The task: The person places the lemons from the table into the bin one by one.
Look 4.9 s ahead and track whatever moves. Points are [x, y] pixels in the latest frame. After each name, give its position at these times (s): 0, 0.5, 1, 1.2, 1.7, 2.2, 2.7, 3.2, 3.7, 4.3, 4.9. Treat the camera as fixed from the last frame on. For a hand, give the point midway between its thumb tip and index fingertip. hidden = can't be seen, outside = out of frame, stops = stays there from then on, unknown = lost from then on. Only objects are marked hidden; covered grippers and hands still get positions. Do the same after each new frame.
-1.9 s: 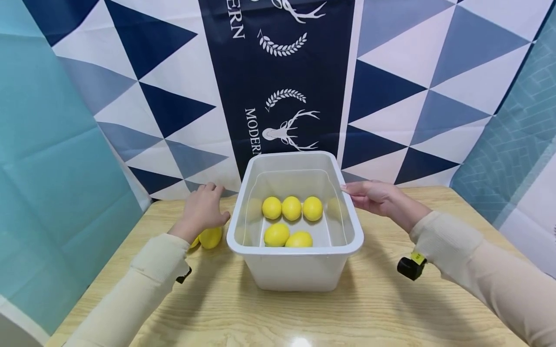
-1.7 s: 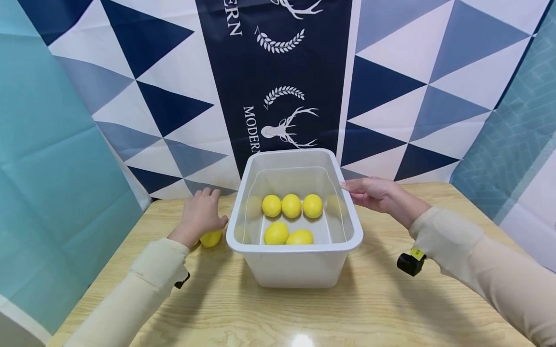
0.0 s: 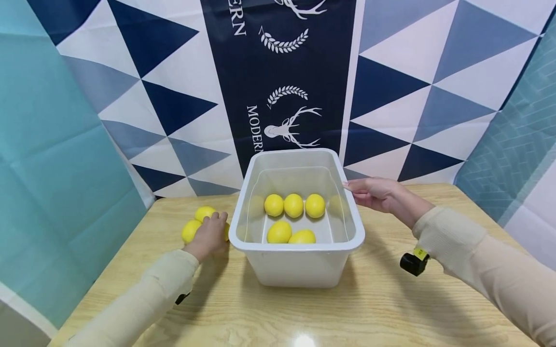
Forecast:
yellow lemon: [221, 232] [222, 235] [224, 237] [226, 241] [220, 252] [217, 245] [217, 232] [213, 222] [210, 220] [214, 217] [217, 209]
left hand: [234, 233] [239, 237] [239, 239] [241, 242] [240, 255] [239, 246] [234, 236] [228, 228] [226, 226] [230, 223] [232, 214]

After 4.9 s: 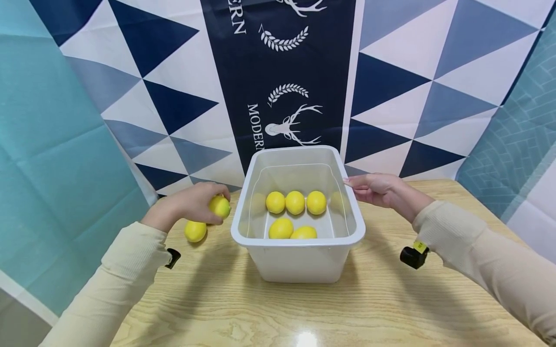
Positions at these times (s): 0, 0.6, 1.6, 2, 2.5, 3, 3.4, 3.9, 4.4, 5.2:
yellow lemon: [219, 207] [222, 206] [223, 198] [229, 195] [234, 189] [245, 182] [262, 175] [285, 167] [296, 172] [303, 224]
left hand: [234, 211] [237, 210] [237, 203] [243, 199] [247, 193] [261, 185] [280, 179] [301, 172] [312, 178] [285, 174]

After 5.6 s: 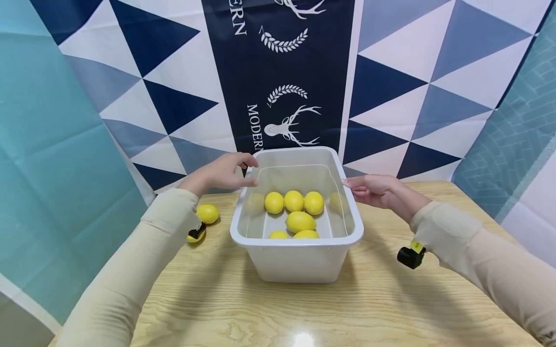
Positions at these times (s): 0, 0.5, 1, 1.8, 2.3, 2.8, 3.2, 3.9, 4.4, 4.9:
yellow lemon: [195, 232] [195, 232] [195, 232] [195, 232] [196, 230] [200, 229] [201, 227] [199, 235] [200, 242] [198, 246]
left hand: [266, 174] [242, 191] [228, 208] [206, 228] [202, 229] [210, 230] [212, 229] [211, 239] [211, 245] [209, 247]

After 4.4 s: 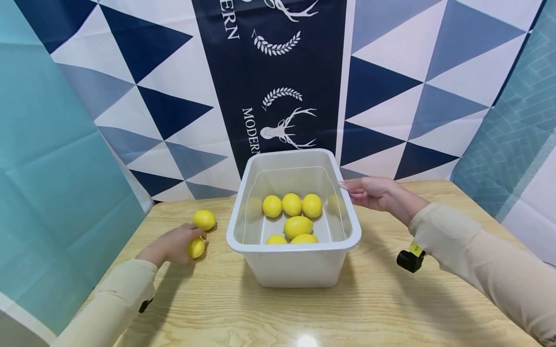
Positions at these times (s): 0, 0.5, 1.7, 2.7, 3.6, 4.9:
yellow lemon: [195, 248] [193, 251] [194, 250] [199, 240] [198, 230] [206, 215]
left hand: [208, 250] [207, 252] [207, 253] [210, 244] [208, 235] [219, 220]

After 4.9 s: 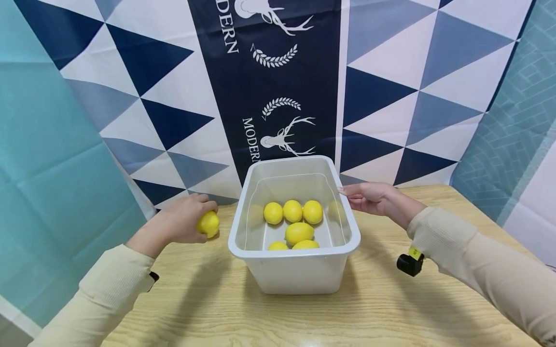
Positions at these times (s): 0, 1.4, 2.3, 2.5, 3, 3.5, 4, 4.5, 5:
yellow lemon: [208, 223] [216, 205] [239, 183] [245, 179] [261, 176] [275, 175] [283, 181] [269, 240] [269, 240]
left hand: [221, 227] [226, 211] [249, 188] [255, 185] [271, 182] [284, 180] [291, 186] [277, 179] [235, 184]

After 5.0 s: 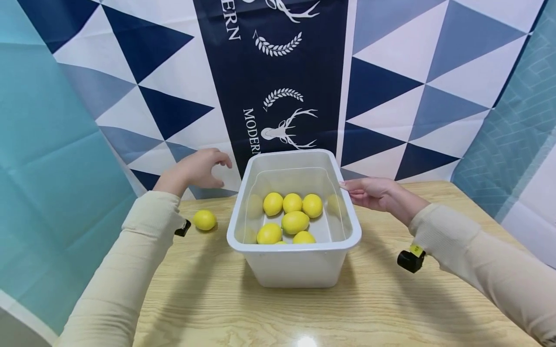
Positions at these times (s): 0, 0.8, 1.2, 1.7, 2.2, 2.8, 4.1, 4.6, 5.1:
yellow lemon: [204, 220] [204, 220] [204, 219] [206, 219] [206, 222] [205, 226] [206, 231] stops
left hand: [235, 177] [220, 205] [217, 217] [220, 220] [218, 227] [218, 231] stops

